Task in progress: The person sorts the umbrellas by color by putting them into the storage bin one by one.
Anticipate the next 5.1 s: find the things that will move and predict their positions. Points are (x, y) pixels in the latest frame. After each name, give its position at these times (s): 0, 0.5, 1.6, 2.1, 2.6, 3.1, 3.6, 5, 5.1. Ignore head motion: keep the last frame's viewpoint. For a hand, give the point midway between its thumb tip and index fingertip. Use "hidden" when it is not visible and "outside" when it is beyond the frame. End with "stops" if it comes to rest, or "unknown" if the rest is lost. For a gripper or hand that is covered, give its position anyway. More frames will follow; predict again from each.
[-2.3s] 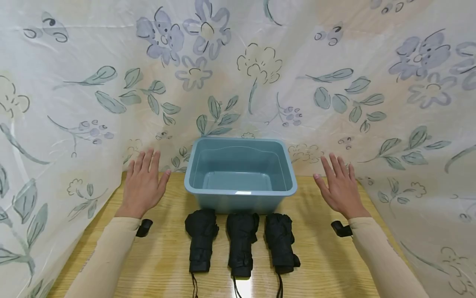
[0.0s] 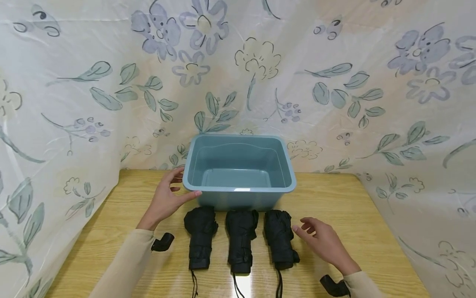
black folded umbrella: (280, 237) (279, 237) (278, 239) (282, 236) (282, 209) (280, 158) (248, 132) (210, 163) (209, 165)
right hand: (298, 224) (287, 243) (288, 248) (288, 243) (291, 217) (287, 170) (254, 141) (213, 160) (212, 162)

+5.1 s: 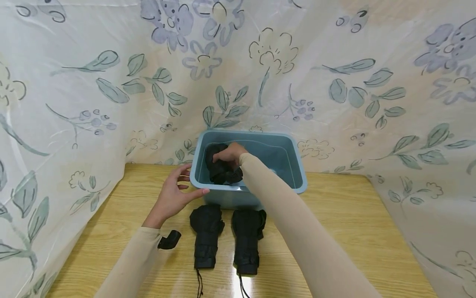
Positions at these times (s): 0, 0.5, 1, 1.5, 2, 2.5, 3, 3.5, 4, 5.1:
black folded umbrella: (218, 163) (218, 174) (219, 178) (220, 177) stops
right hand: (221, 160) (219, 171) (217, 175) (218, 171) (219, 159) (221, 161) (246, 186) (270, 228) (260, 248) (263, 254)

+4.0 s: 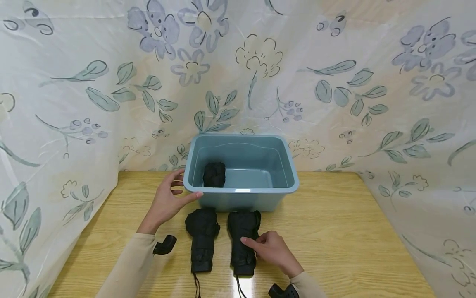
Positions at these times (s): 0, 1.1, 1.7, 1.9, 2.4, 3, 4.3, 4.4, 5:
black folded umbrella: (243, 241) (248, 244) (262, 182) (259, 156) (244, 142) (239, 161) (235, 175) stops
right hand: (254, 248) (257, 253) (266, 192) (265, 166) (251, 147) (242, 159) (237, 176) (235, 175) (239, 169)

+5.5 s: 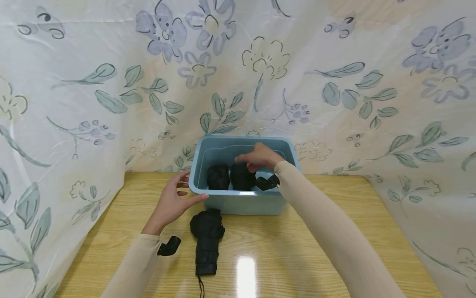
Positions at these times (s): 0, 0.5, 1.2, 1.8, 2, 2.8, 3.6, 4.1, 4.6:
black folded umbrella: (207, 240) (207, 240) (207, 240) (207, 241) (207, 241) (200, 243) (232, 239) (273, 158) (270, 151)
right hand: (242, 161) (247, 170) (236, 234) (222, 244) (218, 245) (206, 250) (241, 243) (281, 165) (276, 146)

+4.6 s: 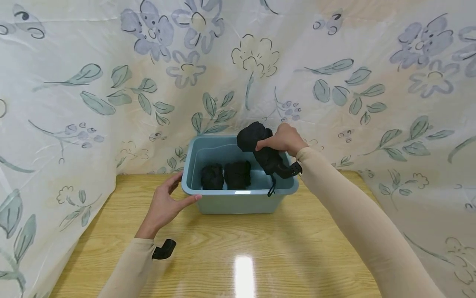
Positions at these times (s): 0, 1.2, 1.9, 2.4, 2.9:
black folded umbrella: (263, 149) (261, 178) (260, 180) (260, 181) (265, 179)
right hand: (268, 145) (265, 168) (261, 174) (261, 173) (257, 164)

